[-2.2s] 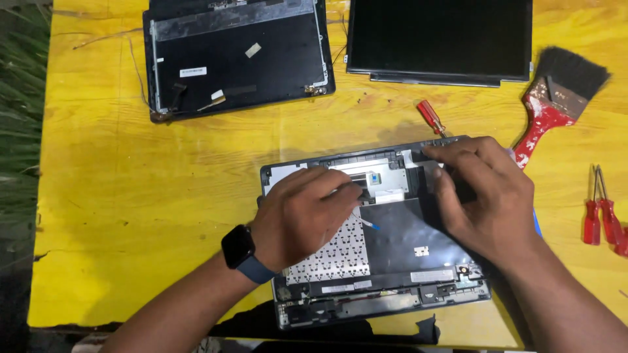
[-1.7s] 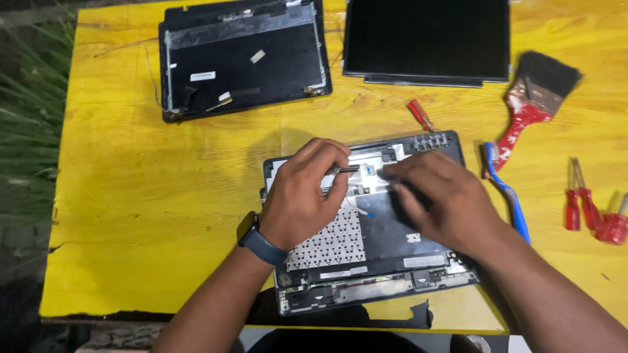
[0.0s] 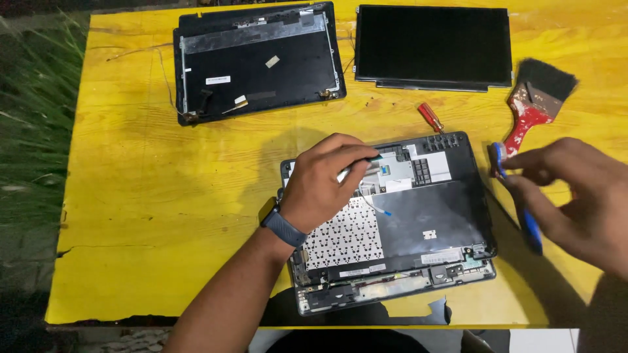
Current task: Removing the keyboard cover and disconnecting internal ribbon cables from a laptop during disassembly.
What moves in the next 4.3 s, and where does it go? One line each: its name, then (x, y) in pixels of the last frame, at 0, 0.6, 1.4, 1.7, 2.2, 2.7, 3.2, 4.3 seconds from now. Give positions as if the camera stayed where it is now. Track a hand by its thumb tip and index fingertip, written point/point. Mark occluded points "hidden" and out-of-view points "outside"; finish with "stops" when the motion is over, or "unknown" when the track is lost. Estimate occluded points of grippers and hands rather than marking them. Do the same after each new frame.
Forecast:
right hand: (513, 179)/(515, 170) (393, 178)/(385, 157) (390, 174)/(388, 169) (386, 174)/(386, 166) (387, 172)/(388, 168) (385, 162)/(385, 162) (388, 165)/(383, 162) (380, 161)/(379, 156)

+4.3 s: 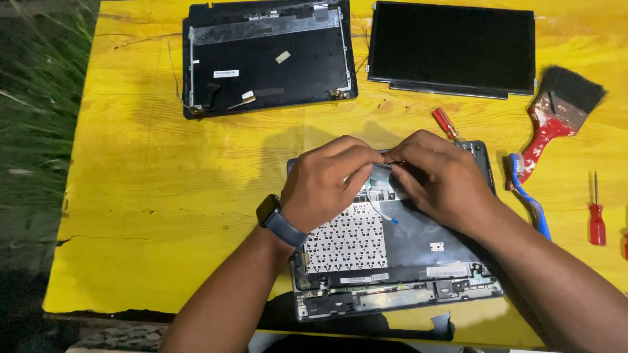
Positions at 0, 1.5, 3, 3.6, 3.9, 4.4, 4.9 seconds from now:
wide black ribbon cable: (381, 169) (378, 163) (372, 161) (374, 159) (371, 162) (372, 160) (382, 156)
left hand: (370, 162)/(384, 160) (370, 172)/(379, 152) (372, 172)/(386, 140) (370, 172)/(381, 153) stops

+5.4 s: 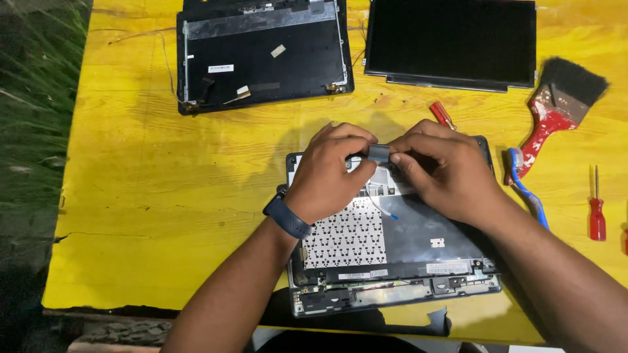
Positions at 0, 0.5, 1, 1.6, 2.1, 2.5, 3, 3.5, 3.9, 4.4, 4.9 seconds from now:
thin white ribbon cable with blue tip: (380, 208) (380, 208) (380, 208) (380, 208) (377, 205) (378, 206) (368, 155) (375, 157) (381, 158) (384, 159) (378, 162)
small red-handled screwdriver: hidden (397, 147) (411, 166) (407, 171) (403, 175) (391, 176) (386, 158) hidden hidden hidden hidden
left hand: (371, 158)/(375, 157) (370, 151)/(371, 145) (360, 163)/(385, 137) (368, 156)/(374, 142) (359, 197)/(371, 190) (366, 192)/(361, 199) (361, 163)/(362, 161) (366, 162)/(367, 160) (362, 166)/(365, 161) (363, 175)/(365, 163) (360, 172)/(364, 156)
right hand: (395, 156)/(389, 153) (411, 160)/(399, 145) (421, 174)/(412, 164) (398, 163)/(393, 155) (412, 184)/(402, 176) (401, 183)/(398, 175) (390, 170)/(390, 155) (375, 176)/(376, 160) (368, 173)/(371, 163) (369, 174)/(369, 166) (367, 175)/(367, 172)

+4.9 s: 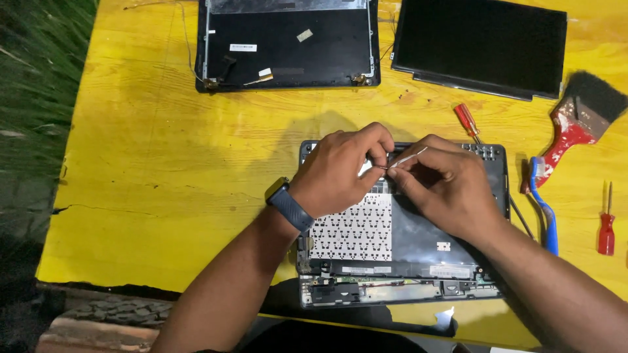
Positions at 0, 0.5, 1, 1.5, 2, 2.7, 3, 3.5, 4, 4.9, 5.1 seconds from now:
left hand: (383, 168)/(390, 152) (382, 167)/(390, 155) (382, 168)/(390, 154) (382, 168)/(388, 154) (381, 167)/(389, 153) (380, 166)/(388, 154) (380, 166)/(389, 154) (382, 166)/(388, 156) (389, 167)/(387, 169) (388, 161)/(382, 162) (387, 165)/(383, 163)
right hand: (391, 172)/(391, 169) (392, 174)/(395, 173) (395, 176)/(399, 172) (399, 174)/(403, 172) (405, 173)/(408, 170) (409, 172)/(415, 170) (412, 171)/(417, 169) (417, 156)/(421, 153) (416, 161)/(419, 156) (399, 166)/(407, 164) (395, 164)/(397, 160)

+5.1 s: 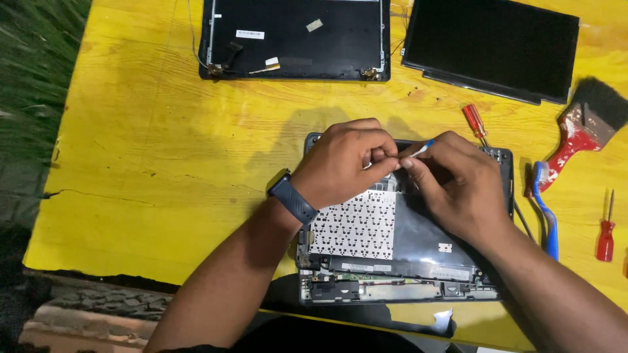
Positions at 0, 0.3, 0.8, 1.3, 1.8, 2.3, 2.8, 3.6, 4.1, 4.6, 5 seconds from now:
thin white ribbon cable with blue tip: (415, 153) (416, 148) (415, 154) (418, 155) (419, 159) (419, 164) (416, 169) (415, 163) (414, 160) (405, 141) (402, 141)
small red-handled screwdriver: hidden hidden hidden hidden hidden hidden (460, 186) hidden hidden (448, 147) (456, 188)
left hand: (396, 162)/(391, 160) (395, 160)/(392, 165) (392, 160)/(382, 172) (390, 163)/(378, 173) (386, 161)/(377, 172) (385, 160)/(377, 171) (384, 161)/(377, 172) (387, 165)/(384, 171) (403, 169)/(401, 166) (398, 156)/(395, 155) (396, 156)/(394, 151)
right hand: (404, 161)/(406, 158) (404, 161)/(407, 157) (404, 163)/(405, 163) (405, 165)/(407, 167) (409, 168)/(412, 169) (415, 170)/(418, 170) (420, 171)/(424, 173) (427, 162)/(431, 164) (425, 158)/(429, 158) (448, 165)/(452, 144) (419, 178)/(411, 156)

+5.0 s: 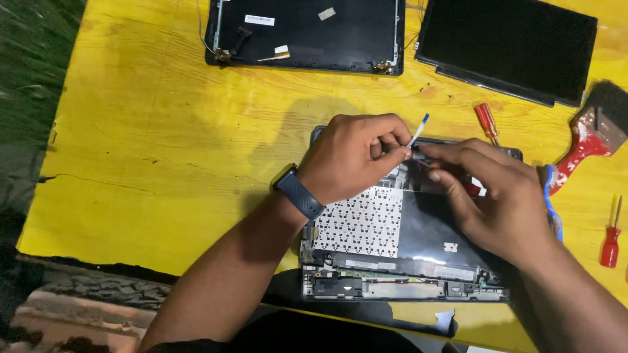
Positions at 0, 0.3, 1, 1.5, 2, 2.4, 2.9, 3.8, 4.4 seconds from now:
thin white ribbon cable with blue tip: (415, 136) (413, 133) (420, 147) (426, 149) (428, 152) stops
small red-handled screwdriver: (469, 187) (418, 151) hidden hidden hidden hidden hidden hidden hidden
left hand: (407, 152)/(406, 146) (405, 151)/(407, 140) (404, 154)/(423, 124) (403, 163)/(430, 115) (405, 163)/(427, 124) (401, 164)/(421, 132) (401, 161)/(413, 139) (399, 161)/(408, 137) (416, 161)/(412, 162)
right hand: (431, 176)/(424, 153) (430, 163)/(425, 142) (424, 162)/(424, 154) (415, 164)/(421, 165) (417, 166)/(424, 172) (419, 167)/(427, 176) (420, 166)/(428, 176) (429, 163)/(435, 168) (430, 162)/(433, 163)

